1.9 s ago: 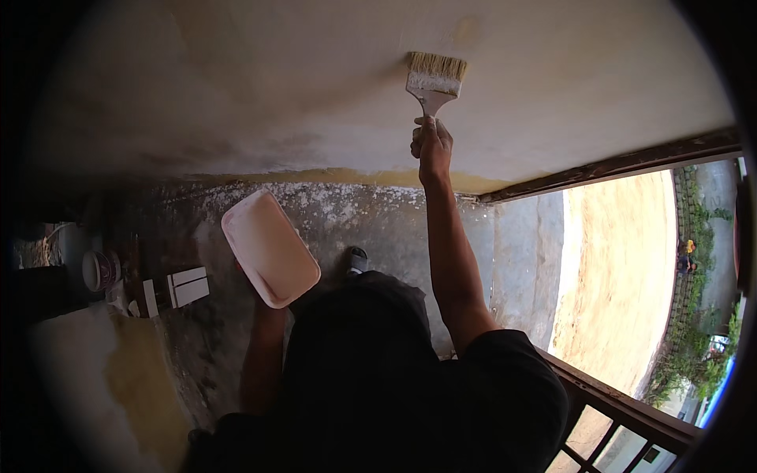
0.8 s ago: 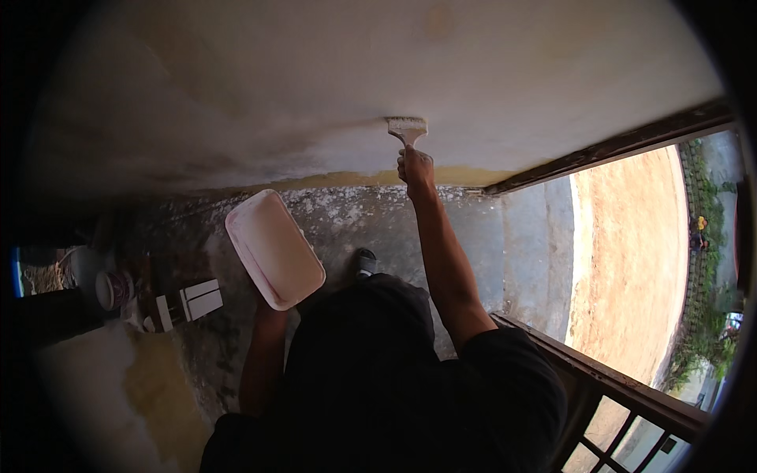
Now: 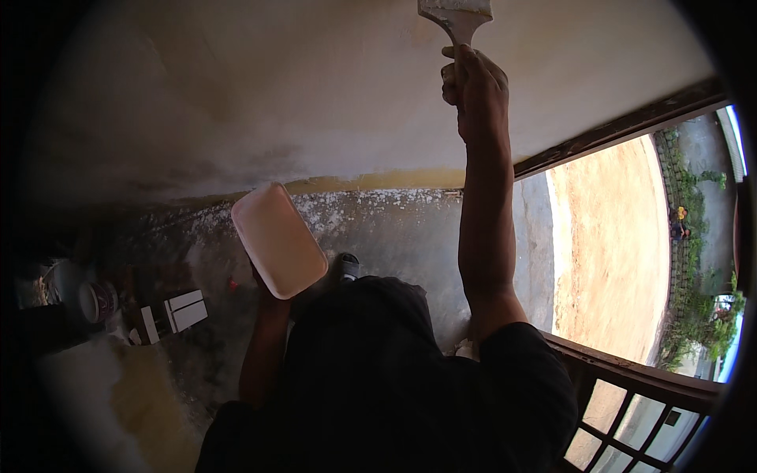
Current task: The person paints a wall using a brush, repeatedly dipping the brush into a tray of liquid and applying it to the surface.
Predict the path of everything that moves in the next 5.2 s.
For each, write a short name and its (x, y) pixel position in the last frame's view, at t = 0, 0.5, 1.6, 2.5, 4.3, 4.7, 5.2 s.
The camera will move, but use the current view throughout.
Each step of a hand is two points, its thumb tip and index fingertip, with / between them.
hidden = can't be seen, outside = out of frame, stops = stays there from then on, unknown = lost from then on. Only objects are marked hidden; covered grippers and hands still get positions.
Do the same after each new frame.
wide paint brush: (457, 13) (399, 132) (403, 96) (447, 26) (525, 3) (425, 119) (378, 113)
pink plastic paint tray: (279, 240) (270, 246) (271, 245) (277, 241) (292, 239) (284, 242) (293, 230)
left hand: (263, 245)/(286, 220) (242, 275)/(275, 227) (260, 256)/(277, 228) (267, 245)/(290, 223) (274, 240)/(297, 222) (272, 244)/(293, 225) (267, 225)/(291, 207)
right hand: (466, 49)/(444, 57) (400, 149)/(393, 154) (401, 131)/(390, 133) (470, 43)/(443, 48) (526, 49)/(499, 50) (425, 146)/(416, 154) (411, 158)/(414, 145)

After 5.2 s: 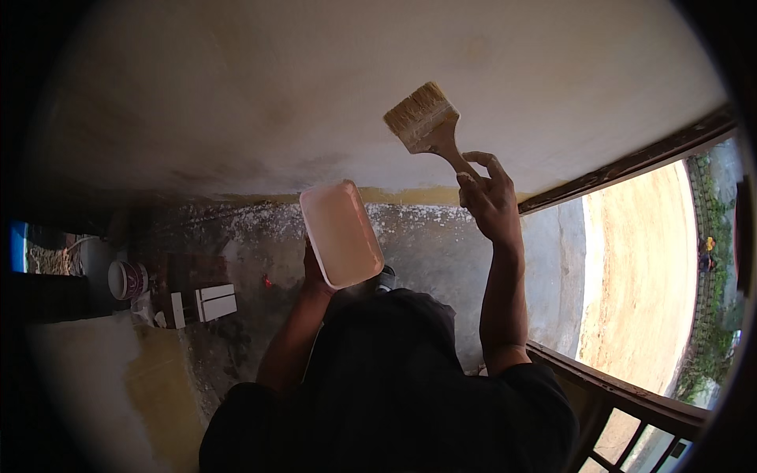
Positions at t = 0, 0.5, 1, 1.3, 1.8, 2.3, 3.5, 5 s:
wide paint brush: (432, 130) (358, 217) (358, 228) (361, 205) (384, 216) (365, 233) (355, 195) (555, 135)
pink plastic paint tray: (341, 234) (356, 224) (359, 226) (371, 225) (366, 223) (367, 218) (368, 216) (330, 217)
left hand: (316, 227)/(340, 213) (330, 214)/(356, 198) (338, 221)/(356, 204) (357, 216)/(369, 196) (349, 212)/(370, 197) (349, 209)/(366, 195) (339, 203)/(372, 192) (310, 219)/(328, 201)
right hand: (461, 174)/(464, 162) (385, 205)/(392, 201) (386, 210)/(392, 210) (384, 190)/(390, 187) (414, 201)/(416, 201) (400, 219)/(395, 219) (399, 208)/(392, 194) (529, 172)/(526, 164)

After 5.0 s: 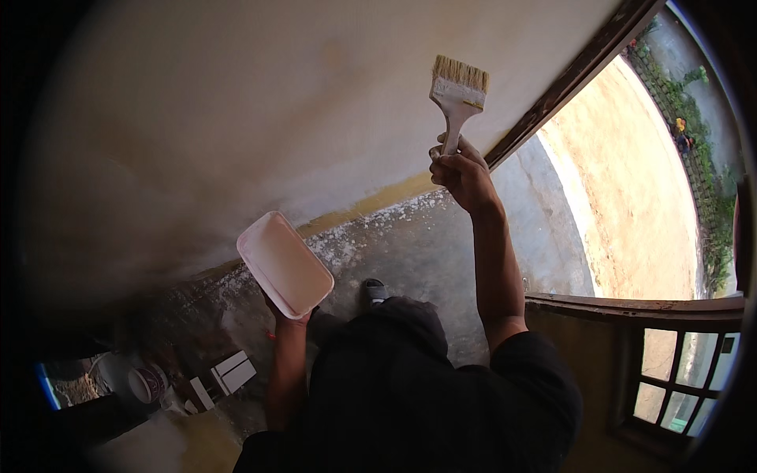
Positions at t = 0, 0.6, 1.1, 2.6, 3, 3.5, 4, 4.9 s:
wide paint brush: (458, 99) (429, 163) (457, 72) (429, 117) (417, 135) (398, 155) (419, 49) (391, 145)
pink plastic paint tray: (285, 265) (271, 288) (284, 279) (274, 303) (273, 302) (269, 328) (281, 314) (278, 303)
left hand: (267, 275)/(279, 251) (255, 300)/(266, 273) (265, 288)/(276, 263) (259, 313)/(274, 287) (259, 312)/(276, 286) (255, 338)/(266, 312) (264, 321)/(282, 296) (268, 313)/(286, 283)
right hand: (444, 150)/(440, 142) (433, 182)/(441, 181) (479, 87)/(484, 69) (441, 141)/(435, 124) (428, 157)/(425, 143) (410, 164)/(409, 154) (448, 68)/(446, 56) (393, 173)/(398, 156)

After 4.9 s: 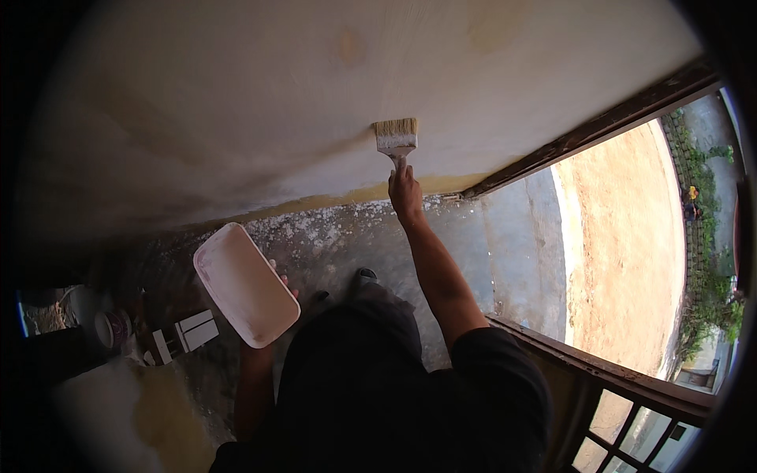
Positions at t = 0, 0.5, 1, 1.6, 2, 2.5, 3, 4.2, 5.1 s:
wide paint brush: (397, 144) (399, 175) (420, 124) (401, 115) (387, 150) (410, 169) (445, 129) (437, 149) (430, 165)
pink plastic paint tray: (246, 285) (260, 298) (279, 267) (270, 283) (261, 297) (267, 290) stops
left hand: (234, 293)/(257, 267) (248, 302)/(267, 273) (261, 291)/(283, 246) (254, 289)/(278, 262) (252, 302)/(272, 275) (259, 295)/(276, 269) (250, 293)/(277, 263) (250, 297)/(276, 269) (259, 293)/(279, 267)
right hand: (392, 173)/(402, 157) (398, 188)/(398, 193) (434, 149)/(423, 152) (399, 142)/(391, 142) (388, 173)/(385, 177) (411, 183)/(408, 189) (456, 150)/(446, 154) (444, 163)/(439, 171) (434, 176)/(431, 186)

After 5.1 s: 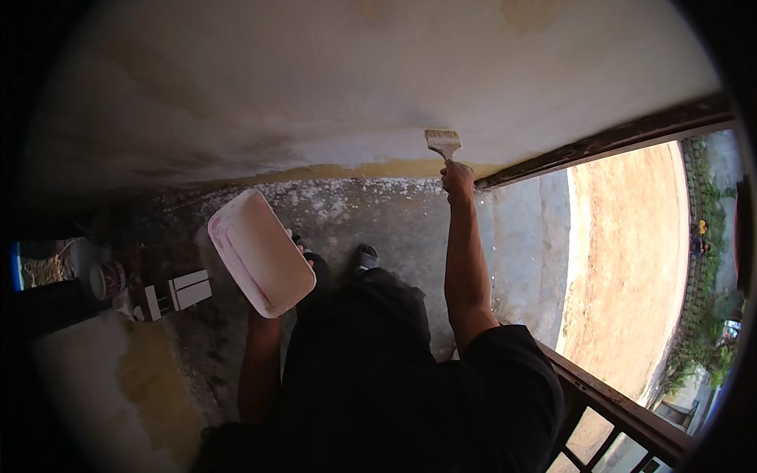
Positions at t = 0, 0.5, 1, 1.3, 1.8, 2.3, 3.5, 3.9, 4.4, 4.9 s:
wide paint brush: (445, 145) (480, 94) (488, 33) (412, 108) (432, 92) (448, 32) (442, 81) (469, 40) (408, 120) (398, 139)
pink plastic paint tray: (261, 253) (273, 242) (277, 238) (271, 244) (271, 246) (272, 245) (268, 250) (268, 250) (246, 280) (240, 280)
left hand: (249, 258)/(272, 232) (235, 266)/(283, 218) (256, 247)/(289, 216) (258, 249)/(283, 222) (253, 251)/(281, 225) (257, 248)/(281, 224) (247, 254)/(277, 228) (250, 253)/(279, 226) (234, 282)/(257, 254) (228, 282)/(252, 256)
right hand: (447, 158)/(443, 168) (497, 116)/(487, 119) (487, 71)/(466, 72) (412, 135)/(404, 142) (441, 110)/(432, 116) (443, 71)/(430, 74) (459, 108)/(443, 113) (467, 81)/(450, 84) (407, 146)/(400, 151) (400, 161)/(400, 166)

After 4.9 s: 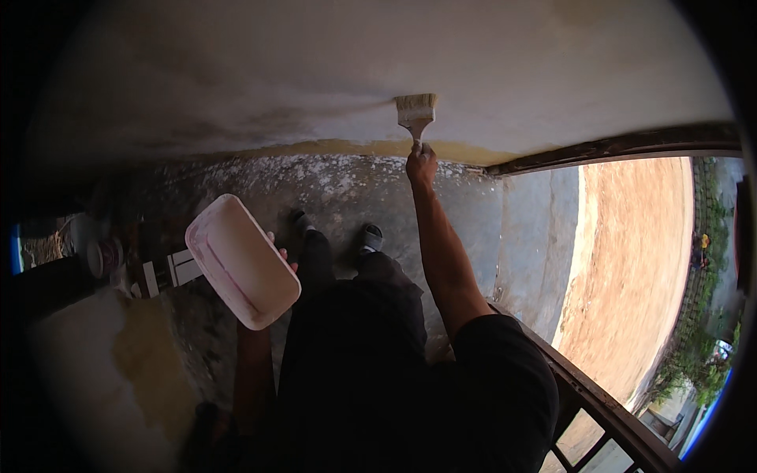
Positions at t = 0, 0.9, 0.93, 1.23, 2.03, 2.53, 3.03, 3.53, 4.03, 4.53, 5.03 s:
wide paint brush: (416, 118) (453, 115) (457, 117) (471, 120) (637, 61) (511, 88) (570, 50) (541, 71) (521, 87) (574, 41) (653, 18)
pink plastic paint tray: (242, 261) (254, 262) (255, 262) (260, 254) (287, 216) (269, 224) (282, 208) (280, 210) (281, 212) (278, 216) (281, 210)
left hand: (230, 263)/(256, 235) (239, 262)/(268, 236) (240, 262)/(269, 235) (246, 260)/(274, 234) (251, 237)/(302, 193) (233, 245)/(282, 198) (266, 214)/(296, 188) (273, 216)/(298, 191) (262, 219)/(292, 191) (260, 226)/(290, 193) (266, 216)/(294, 190)
right hand: (417, 141)/(416, 147) (457, 135)/(450, 144) (458, 138)/(452, 148) (475, 131)/(468, 141) (639, 79)/(614, 75) (509, 121)/(496, 126) (601, 77)/(581, 76) unknown

